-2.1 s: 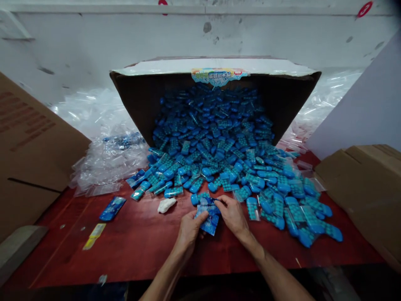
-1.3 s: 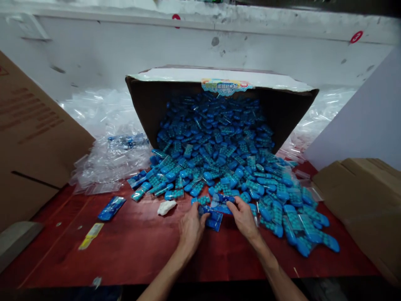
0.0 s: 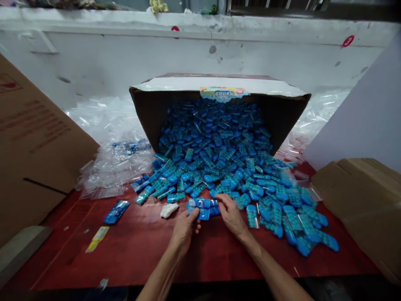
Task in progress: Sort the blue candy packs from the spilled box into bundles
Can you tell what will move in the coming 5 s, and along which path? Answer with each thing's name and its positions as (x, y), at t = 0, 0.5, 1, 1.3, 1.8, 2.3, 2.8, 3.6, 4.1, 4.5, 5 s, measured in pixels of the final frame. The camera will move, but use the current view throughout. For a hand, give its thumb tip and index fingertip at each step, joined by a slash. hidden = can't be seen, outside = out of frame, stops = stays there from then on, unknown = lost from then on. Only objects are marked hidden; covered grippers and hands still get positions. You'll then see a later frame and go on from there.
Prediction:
blue printed plastic wrapper: (200, 214) (199, 224) (210, 211) (214, 212) (210, 217) (208, 223) (208, 219) (208, 223) (209, 224) (212, 226) (207, 221)
blue candy pack: (242, 201) (242, 201) (242, 201) (242, 201) (242, 201) (242, 200) (237, 212) (234, 223) (234, 224) (238, 225) (230, 223)
left hand: (201, 208)/(198, 214) (200, 219)/(199, 225) (212, 209)/(209, 213) (216, 209)/(214, 216) (208, 212)/(208, 222) (205, 216)/(206, 220) (204, 214)/(205, 223) (202, 214)/(206, 225) (205, 216)/(207, 225) (208, 219)/(209, 224) (208, 217)/(211, 218)
right hand: (217, 205)/(211, 198) (217, 201)/(213, 200) (215, 206)/(212, 206) (219, 206)/(220, 215) (249, 208)/(238, 200) (240, 203)/(239, 199) (230, 218)/(224, 211) (228, 222)/(222, 218) (229, 227)/(221, 218) (229, 225)/(223, 218) (226, 227)/(219, 215)

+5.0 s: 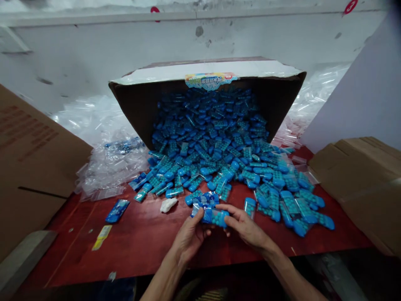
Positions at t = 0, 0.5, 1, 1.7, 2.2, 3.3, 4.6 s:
blue printed plastic wrapper: (204, 214) (204, 209) (207, 216) (210, 220) (214, 224) (203, 226) (123, 210)
blue candy pack: (219, 217) (219, 214) (218, 220) (218, 228) (219, 229) (207, 230) hidden
left hand: (205, 210)/(209, 210) (202, 209)/(206, 211) (212, 217)/(214, 215) (213, 223)/(219, 218) (217, 224)/(222, 220) (208, 230)/(213, 230) (201, 200)/(199, 200)
right hand: (223, 218)/(216, 207) (226, 216)/(223, 208) (221, 222)/(222, 212) (220, 243)/(215, 206) (222, 239)/(216, 211) (220, 224)/(209, 218) (216, 202)/(213, 204)

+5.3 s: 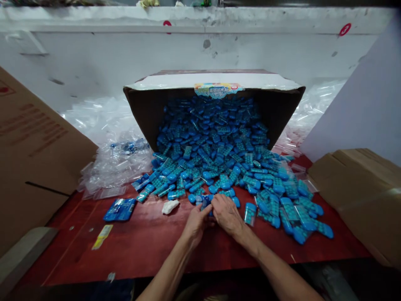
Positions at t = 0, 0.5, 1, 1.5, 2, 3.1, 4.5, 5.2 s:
blue printed plastic wrapper: (206, 203) (208, 202) (211, 203) (207, 203) (206, 204) (205, 206) (213, 212) (207, 212)
blue candy pack: (235, 201) (235, 201) (228, 203) (229, 200) (223, 208) (218, 211) (217, 217) (212, 216)
left hand: (213, 206)/(212, 204) (212, 199)/(210, 202) (209, 201)/(209, 205) (205, 205)/(207, 211) (203, 205)/(205, 212) (208, 205)/(209, 204) (215, 215)/(223, 210) (212, 217)/(219, 217)
right hand: (213, 207)/(212, 209) (215, 197)/(215, 205) (231, 206)/(228, 203) (229, 209)/(227, 199) (226, 216)/(221, 204) (221, 216)/(218, 205) (220, 226)/(217, 198) (214, 227)/(211, 206)

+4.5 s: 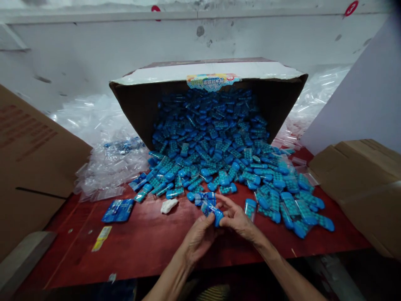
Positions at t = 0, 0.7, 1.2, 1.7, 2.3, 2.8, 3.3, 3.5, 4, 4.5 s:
blue printed plastic wrapper: (211, 212) (206, 211) (206, 212) (203, 216) (125, 222) stops
blue candy pack: (216, 217) (211, 215) (210, 217) (207, 220) hidden hidden hidden hidden hidden hidden
blue printed plastic wrapper: hidden hidden (206, 200) (206, 200) (203, 201) (206, 200) (207, 208) (206, 209) (202, 208) (199, 203)
left hand: (214, 215)/(222, 209) (210, 216)/(218, 216) (207, 218)/(216, 220) (208, 220)/(213, 224) (177, 214)/(179, 212) (204, 205)/(198, 203) (206, 201)/(205, 208) (204, 202)/(203, 211) (200, 202)/(198, 210) (198, 199)/(199, 202)
right hand: (219, 225)/(216, 197) (213, 227)/(210, 205) (218, 217)/(211, 209) (213, 218)/(207, 211) (209, 200)/(206, 201) (212, 204)/(210, 205) (213, 198)/(210, 201) (212, 199)/(210, 200) (213, 201)/(210, 199) (210, 195)/(207, 193)

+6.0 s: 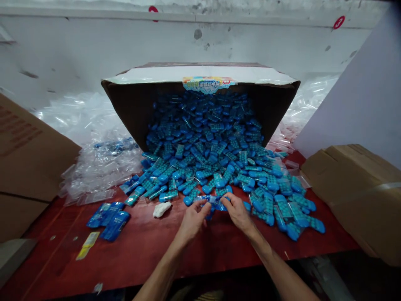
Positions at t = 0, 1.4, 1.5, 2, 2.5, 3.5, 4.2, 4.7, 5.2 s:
blue printed plastic wrapper: (212, 205) (209, 217) (207, 216) (203, 213) (204, 214) (205, 218) (203, 216) (209, 221) (208, 217)
blue candy pack: (246, 207) (246, 207) (246, 207) (233, 210) (225, 209) (222, 222) (211, 224) (213, 228) (211, 222)
left hand: (210, 204)/(208, 202) (207, 213)/(207, 217) (205, 211)/(206, 219) (198, 213)/(200, 218) (198, 214)/(200, 219) (199, 214)/(201, 217) (204, 215)/(208, 212) (209, 224)/(215, 219) (208, 219)/(215, 218)
right hand: (222, 199)/(224, 207) (212, 212)/(212, 195) (211, 211)/(211, 196) (240, 220)/(230, 207) (228, 220)/(222, 201) (225, 229)/(215, 214) (216, 225)/(211, 207) (219, 239)/(211, 203) (215, 228)/(213, 208)

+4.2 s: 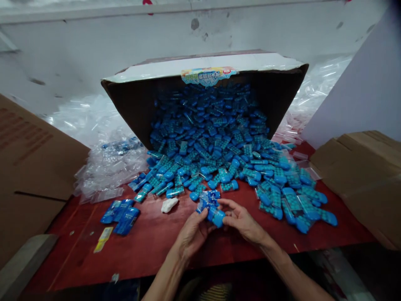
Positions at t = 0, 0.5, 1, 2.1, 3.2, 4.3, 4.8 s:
blue printed plastic wrapper: (209, 210) (215, 215) (214, 211) (213, 213) (212, 209) (213, 218) (212, 224)
blue candy pack: (217, 217) (219, 222) (217, 216) (217, 217) (214, 215) (214, 223) (215, 228)
left hand: (209, 209)/(214, 206) (215, 218)/(221, 213) (214, 213)/(221, 211) (212, 212)/(214, 211) (204, 208)/(205, 214) (207, 212)/(207, 207) (209, 219)/(215, 219)
right hand: (222, 219)/(217, 202) (226, 232)/(216, 198) (221, 221)/(219, 203) (218, 219)/(219, 205) (222, 215)/(223, 208) (222, 220)/(219, 214) (220, 229)/(222, 206)

